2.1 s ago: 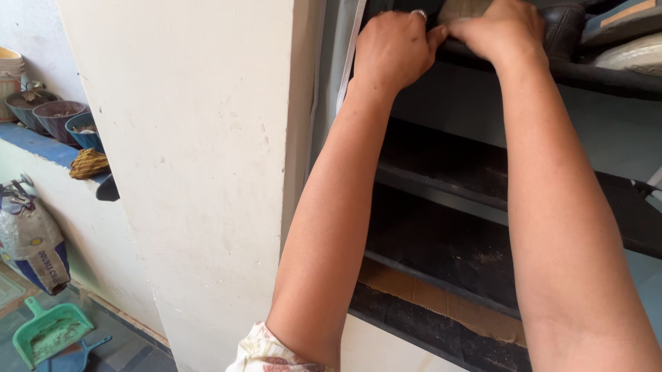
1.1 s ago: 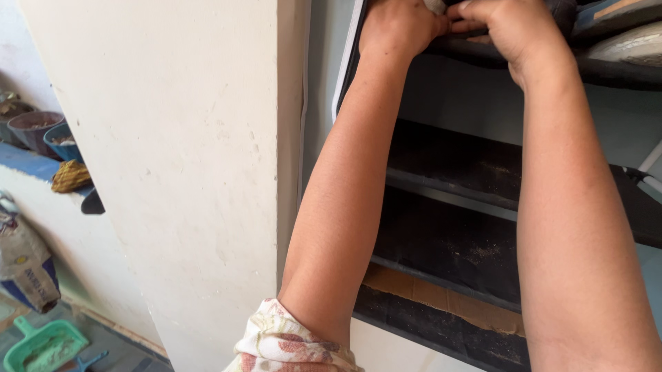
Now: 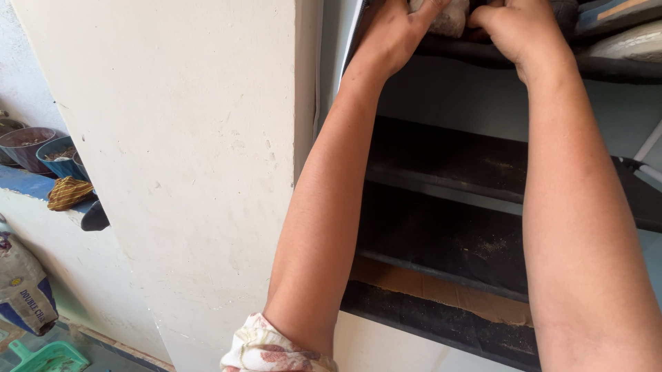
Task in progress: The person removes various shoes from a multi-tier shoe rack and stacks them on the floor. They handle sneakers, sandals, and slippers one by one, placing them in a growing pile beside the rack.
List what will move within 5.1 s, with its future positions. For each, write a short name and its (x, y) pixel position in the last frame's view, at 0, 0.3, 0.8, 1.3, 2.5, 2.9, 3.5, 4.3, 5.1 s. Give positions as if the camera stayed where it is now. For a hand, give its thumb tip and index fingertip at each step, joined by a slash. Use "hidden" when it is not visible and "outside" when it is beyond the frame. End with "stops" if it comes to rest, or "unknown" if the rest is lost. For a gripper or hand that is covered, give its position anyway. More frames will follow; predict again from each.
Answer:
beige and blue sneaker: (445, 17) (441, 18) (444, 17) (440, 20) (451, 19) (449, 21) (462, 29) (495, 73) outside
left hand: outside/(415, 4) (451, 5)/(406, 7) outside outside (446, 39)/outside (437, 25)/outside (441, 47)/outside (469, 130)/(436, 56) outside
right hand: (471, 21)/(470, 15) (470, 38)/outside (471, 34)/outside (501, 14)/outside (495, 38)/outside (490, 52)/outside (501, 79)/outside (540, 142)/(541, 52) outside

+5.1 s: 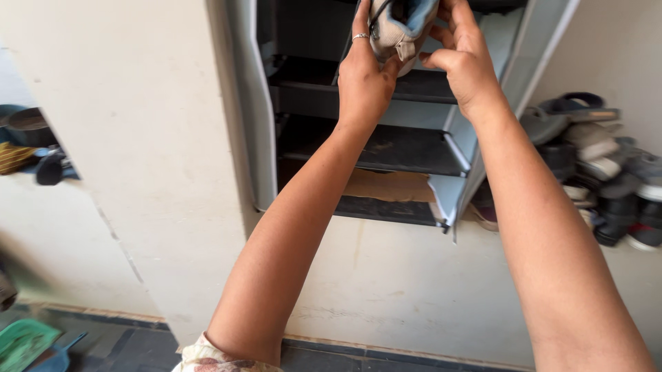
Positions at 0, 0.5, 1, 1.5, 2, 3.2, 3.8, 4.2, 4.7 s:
beige and blue sneaker: (401, 26) (574, 29) outside outside outside outside (649, 103) (659, 103) outside
left hand: (397, 60)/outside (558, 51)/outside outside outside outside (649, 137)/(658, 106) (638, 134)/(639, 124) (656, 132)/(659, 126) outside
right hand: (429, 61)/outside (585, 60)/outside outside outside outside outside/(655, 120) (635, 132)/(632, 117) (637, 128)/(642, 114) (661, 111)/outside

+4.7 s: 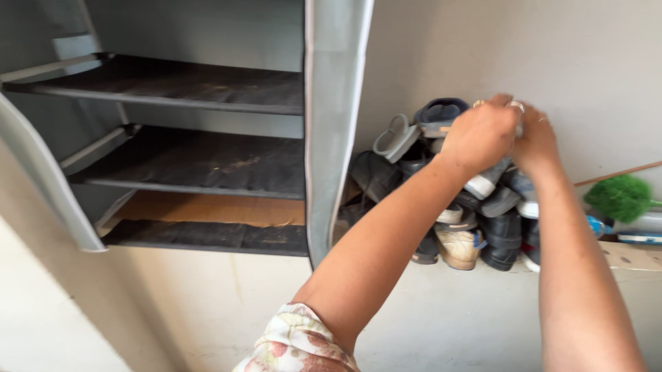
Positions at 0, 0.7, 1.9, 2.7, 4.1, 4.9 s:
beige and blue sneaker: (493, 124) (476, 143) stops
left hand: (505, 126)/(513, 114) (279, 28)/(286, 3) outside outside outside outside
right hand: (500, 126)/(509, 104) (339, 1)/outside outside outside outside outside

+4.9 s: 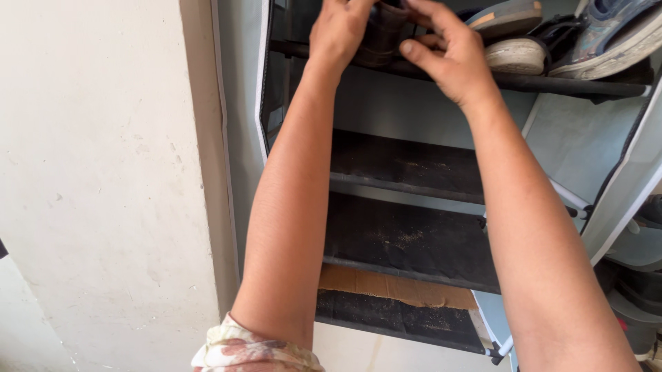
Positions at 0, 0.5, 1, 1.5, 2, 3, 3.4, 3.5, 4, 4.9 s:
dark leather lace-up shoe: (383, 33) (401, 46) (510, 110) outside outside outside outside outside outside outside
left hand: outside outside (456, 47)/(392, 42) (660, 122)/(599, 108) outside outside outside outside outside outside
right hand: (397, 46)/outside (401, 85)/(412, 15) (489, 158)/(501, 57) outside outside outside outside outside outside outside

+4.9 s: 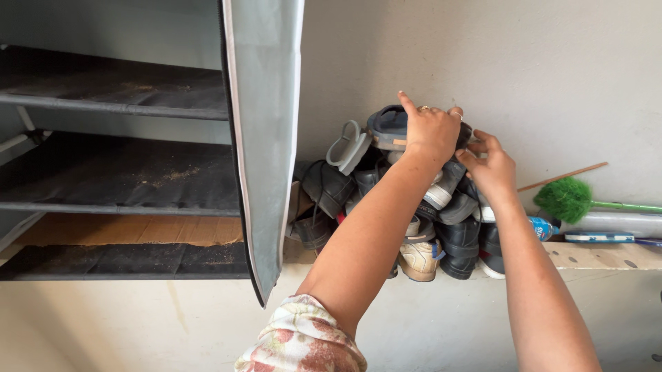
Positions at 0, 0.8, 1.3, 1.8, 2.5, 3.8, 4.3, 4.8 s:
dark leather lace-up shoe: (460, 134) (424, 139) stops
left hand: (446, 142)/(445, 119) (385, 58)/(399, 26) outside outside outside outside outside outside
right hand: (460, 154)/(478, 134) (420, 74)/(435, 50) outside outside outside outside outside outside

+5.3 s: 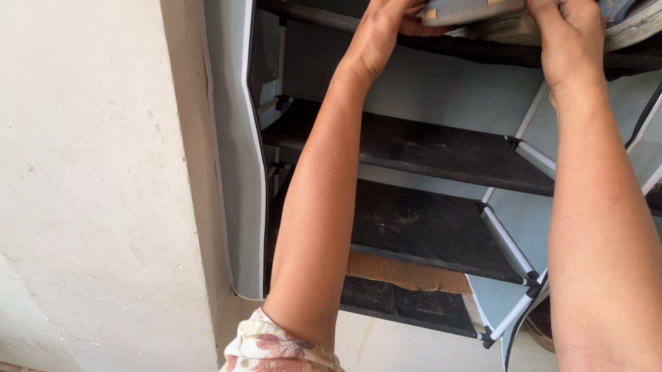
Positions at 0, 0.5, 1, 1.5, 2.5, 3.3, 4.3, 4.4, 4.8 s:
blue flip-flop with orange stripe: (471, 11) (477, 17) (481, 5) (518, 7) outside outside outside outside outside
left hand: outside (447, 12)/(457, 2) (446, 12)/(463, 3) (478, 18)/(498, 5) outside outside outside outside outside
right hand: outside/(526, 13) outside (531, 2)/outside outside outside outside outside outside outside

